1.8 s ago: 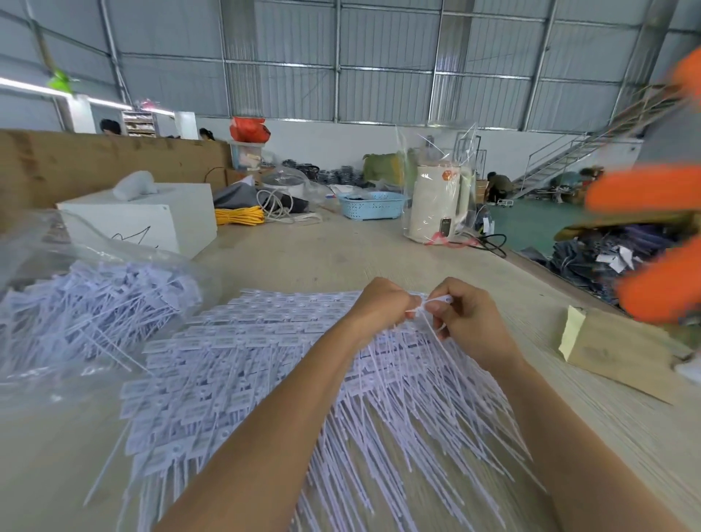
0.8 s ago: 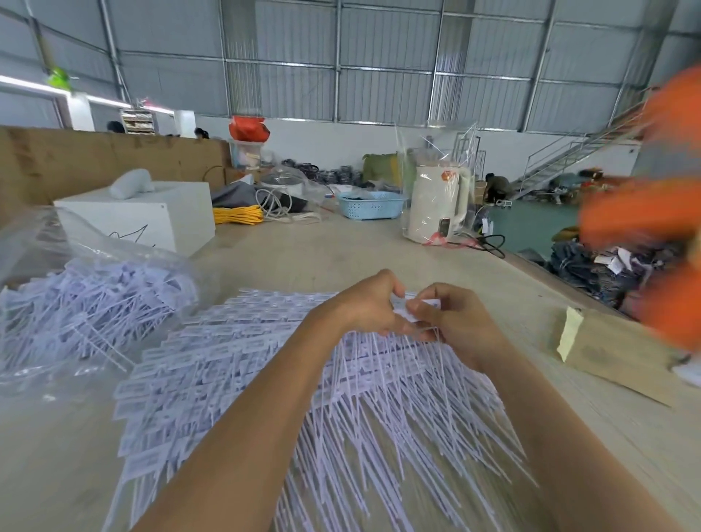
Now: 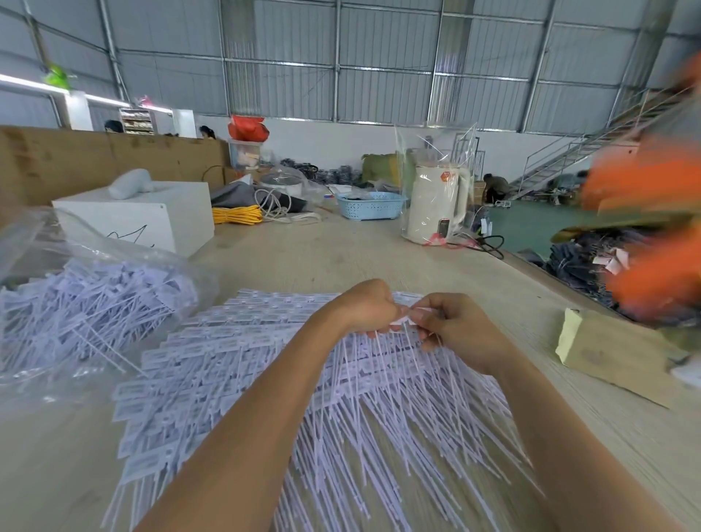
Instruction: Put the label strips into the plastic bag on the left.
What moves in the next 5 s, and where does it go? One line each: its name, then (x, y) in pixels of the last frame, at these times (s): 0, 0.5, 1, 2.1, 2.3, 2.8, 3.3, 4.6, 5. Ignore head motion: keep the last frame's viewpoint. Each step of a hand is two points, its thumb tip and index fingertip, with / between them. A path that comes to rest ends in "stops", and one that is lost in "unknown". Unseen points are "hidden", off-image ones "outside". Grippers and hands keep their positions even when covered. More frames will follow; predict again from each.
bunch of white label strips: (421, 315) (422, 307) (449, 304) (409, 312) (409, 316) (409, 313) (406, 312) (392, 318) (390, 318)
left hand: (407, 305)/(392, 326) (399, 308)/(391, 315) (409, 305)/(406, 321) (390, 306)/(376, 322) (391, 309)/(375, 324) (383, 311)/(377, 323) (380, 315)/(373, 316) (378, 342)/(367, 324) (361, 313)/(349, 332)
right hand: (412, 311)/(408, 319) (424, 304)/(414, 308) (431, 293)/(429, 302) (400, 303)/(396, 309) (397, 312)/(396, 320) (403, 310)/(403, 315) (406, 306)/(403, 310) (375, 318)/(379, 319) (371, 317)/(372, 313)

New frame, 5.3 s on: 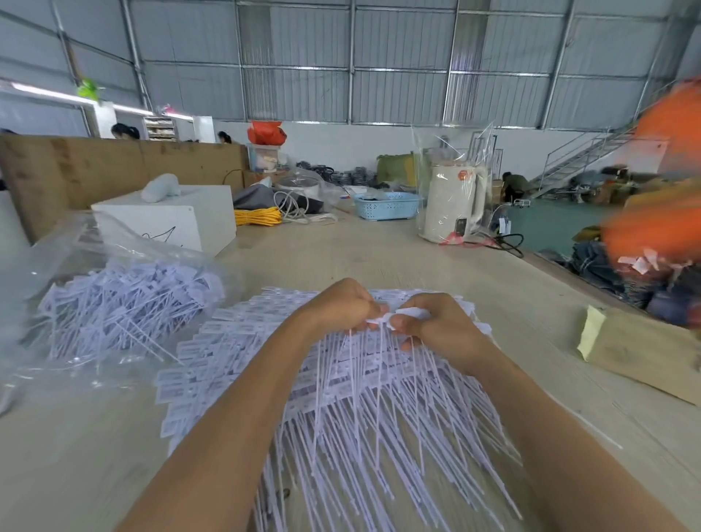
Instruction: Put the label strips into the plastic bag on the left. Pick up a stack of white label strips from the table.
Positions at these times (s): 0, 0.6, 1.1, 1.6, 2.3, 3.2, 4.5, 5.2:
bunch of white label strips: (406, 317) (404, 311) (455, 294) (440, 266) (325, 282) (142, 294) hidden hidden
bunch of white label strips: hidden hidden hidden hidden hidden hidden (348, 326) (364, 333)
left hand: (391, 307)/(378, 326) (378, 312)/(367, 319) (385, 297)/(371, 318) (444, 266)/(451, 295) (323, 309)/(326, 322) (116, 293)/(119, 305) (338, 316)/(341, 313) (371, 342)/(341, 335)
right hand: (392, 319)/(397, 325) (392, 306)/(398, 312) (441, 283)/(442, 289) (426, 241)/(429, 250) (312, 283)/(315, 274) (142, 302)/(162, 278) (393, 317)/(393, 315) (370, 334)/(367, 324)

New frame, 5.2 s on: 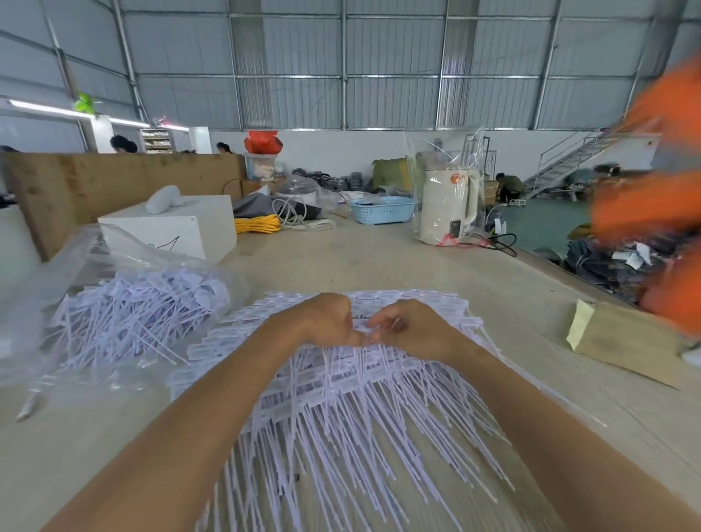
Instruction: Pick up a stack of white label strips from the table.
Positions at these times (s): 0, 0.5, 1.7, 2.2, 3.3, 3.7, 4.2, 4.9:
bunch of white label strips: (364, 331) (386, 310) (367, 321) (368, 318) (398, 303) (369, 319) (361, 326) (384, 307)
left hand: (371, 340)/(343, 333) (385, 301)/(358, 325) (371, 313)/(365, 330) (373, 335)/(364, 303) (354, 313)/(340, 325) (339, 297)/(349, 339) (331, 289)/(333, 313) (369, 290)/(352, 327)
right hand: (370, 332)/(367, 323) (395, 300)/(388, 300) (422, 281)/(422, 284) (355, 314)/(358, 315) (389, 298)/(387, 297) (366, 301)/(365, 309) (345, 323)/(353, 326) (371, 298)/(378, 301)

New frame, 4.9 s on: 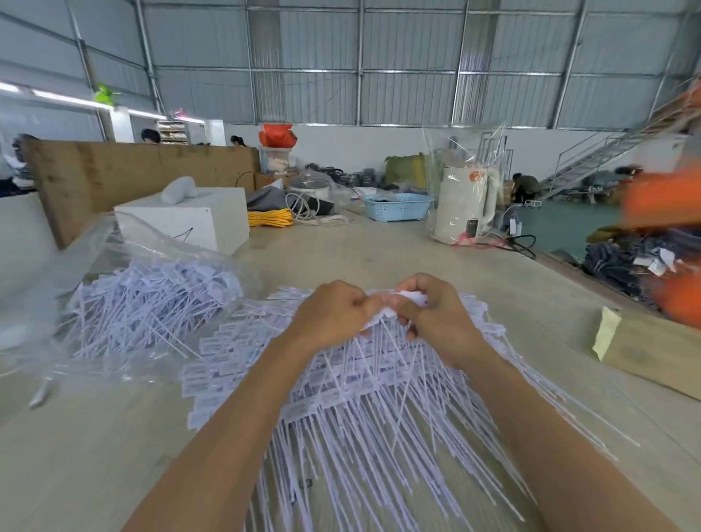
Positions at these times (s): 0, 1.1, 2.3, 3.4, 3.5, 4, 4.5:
bunch of white label strips: (402, 307) (460, 299) (404, 318) (449, 300) (402, 317) (407, 307) (407, 311)
left hand: (388, 289)/(368, 327) (391, 307)/(381, 335) (386, 316)/(371, 328) (368, 280)/(374, 329) (374, 273)/(377, 331) (382, 289)/(376, 316) (383, 288)/(381, 308)
right hand: (389, 297)/(396, 301) (454, 282)/(453, 285) (393, 317)/(390, 317) (435, 287)/(421, 281) (389, 317)/(388, 315) (396, 298)/(402, 299) (394, 310)/(404, 310)

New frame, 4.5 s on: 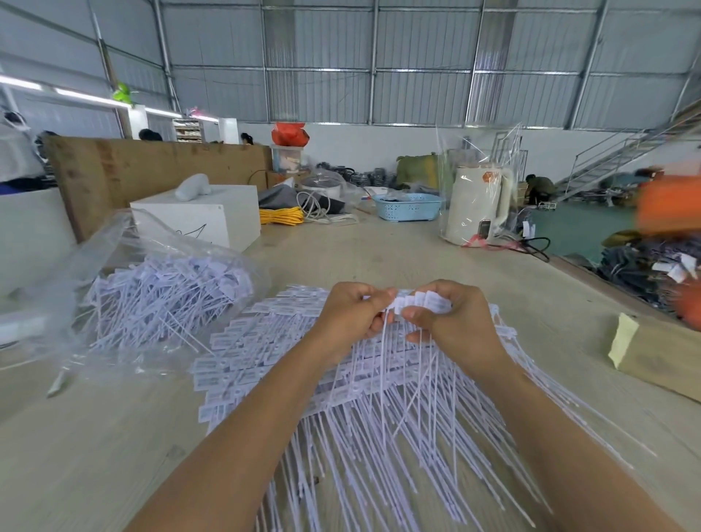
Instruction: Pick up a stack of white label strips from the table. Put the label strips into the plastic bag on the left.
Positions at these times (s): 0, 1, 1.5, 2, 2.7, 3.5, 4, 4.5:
bunch of white label strips: (417, 312) (477, 296) (417, 314) (425, 309) (344, 241) (173, 286) hidden hidden
left hand: (394, 289)/(391, 308) (384, 283)/(388, 288) (392, 267)/(403, 295) (406, 284)/(392, 287) (341, 270)/(352, 278) (140, 293)/(151, 291) (126, 307)/(122, 304) (276, 293)/(263, 285)
right hand: (404, 310)/(414, 311) (468, 276)/(458, 271) (399, 304)/(404, 300) (410, 301)/(415, 291) (333, 222)/(338, 218) (176, 285)/(201, 266) (206, 319)/(209, 292) (287, 310)/(280, 309)

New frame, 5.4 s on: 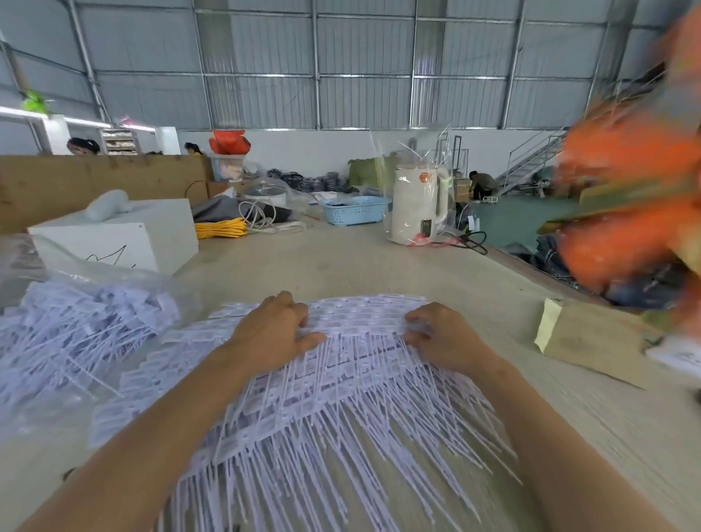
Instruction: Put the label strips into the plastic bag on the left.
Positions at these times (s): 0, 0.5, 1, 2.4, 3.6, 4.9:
row of joined white label strips: (345, 327) (335, 317) (337, 327) (354, 328) stops
left hand: (324, 332)/(304, 324) (326, 310)/(285, 305) (311, 331)/(270, 332) (399, 304)/(387, 318) (380, 324)/(379, 327) (359, 286)/(368, 321)
right hand: (401, 329)/(404, 312) (398, 325)/(409, 312) (416, 317)/(414, 311) (412, 303)/(409, 308) (384, 318)/(380, 320) (383, 307)/(379, 313)

